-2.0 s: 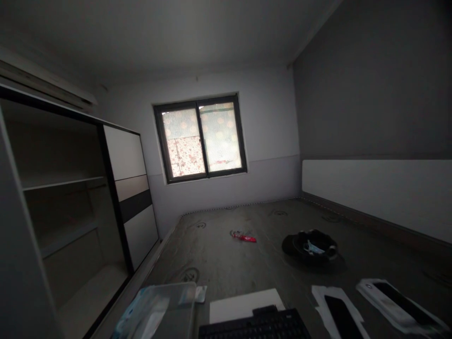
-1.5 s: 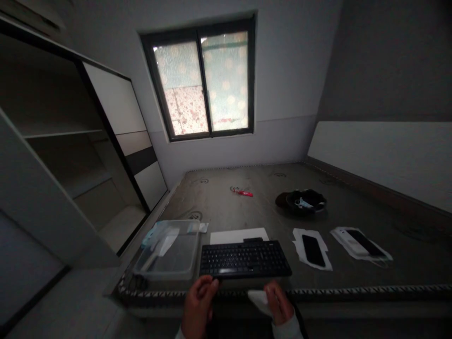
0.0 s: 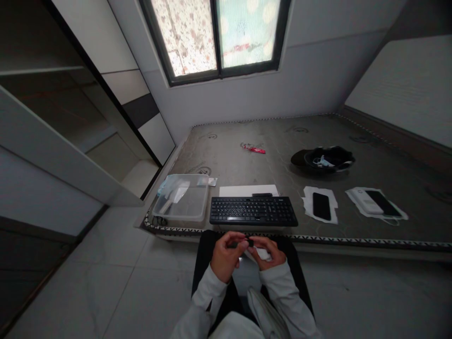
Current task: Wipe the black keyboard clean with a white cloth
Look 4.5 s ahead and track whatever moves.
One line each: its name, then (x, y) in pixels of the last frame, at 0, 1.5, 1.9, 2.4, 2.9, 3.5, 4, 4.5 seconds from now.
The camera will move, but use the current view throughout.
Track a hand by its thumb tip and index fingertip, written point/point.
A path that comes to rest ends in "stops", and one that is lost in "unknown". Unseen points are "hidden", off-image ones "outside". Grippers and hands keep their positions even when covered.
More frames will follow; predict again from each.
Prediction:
white cloth: (262, 253) (264, 258) (266, 243) (262, 228) stops
left hand: (247, 241)/(244, 239) (247, 255)/(248, 247) (254, 242)/(255, 235) (257, 222)/(255, 221) stops
right hand: (250, 247)/(251, 241) (253, 253)/(251, 248) (258, 238)/(258, 235) (262, 221)/(262, 223) stops

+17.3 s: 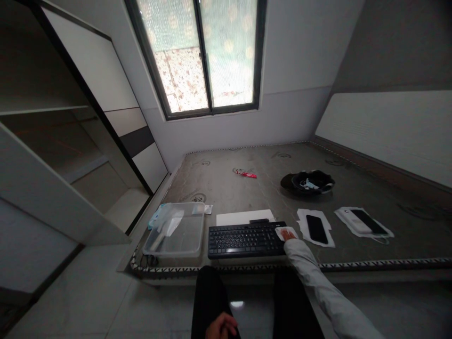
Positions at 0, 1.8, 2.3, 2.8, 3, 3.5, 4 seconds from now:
white cloth: hidden (269, 246) (292, 248) (270, 252) (260, 250) (228, 253) (210, 254)

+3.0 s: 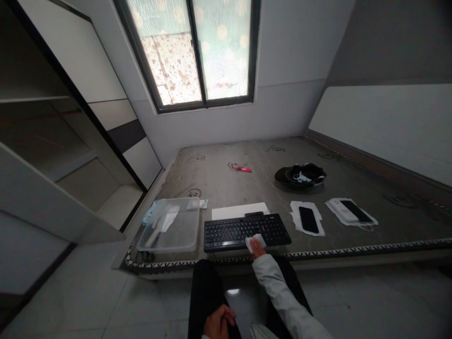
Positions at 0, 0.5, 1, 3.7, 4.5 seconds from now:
white cloth: (255, 242) (223, 247) (206, 249) (280, 230) hidden
right hand: (256, 251)/(250, 243) (225, 254)/(218, 249) (207, 255)/(201, 251) (284, 240)/(279, 235) unknown

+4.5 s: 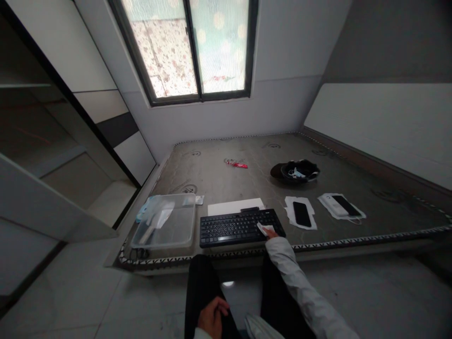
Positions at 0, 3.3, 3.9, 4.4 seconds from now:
white cloth: hidden (266, 233) (263, 258) (250, 275)
left hand: (219, 306)/(227, 310) (217, 308)/(224, 309) (221, 293)/(226, 295) (238, 287)/(239, 297)

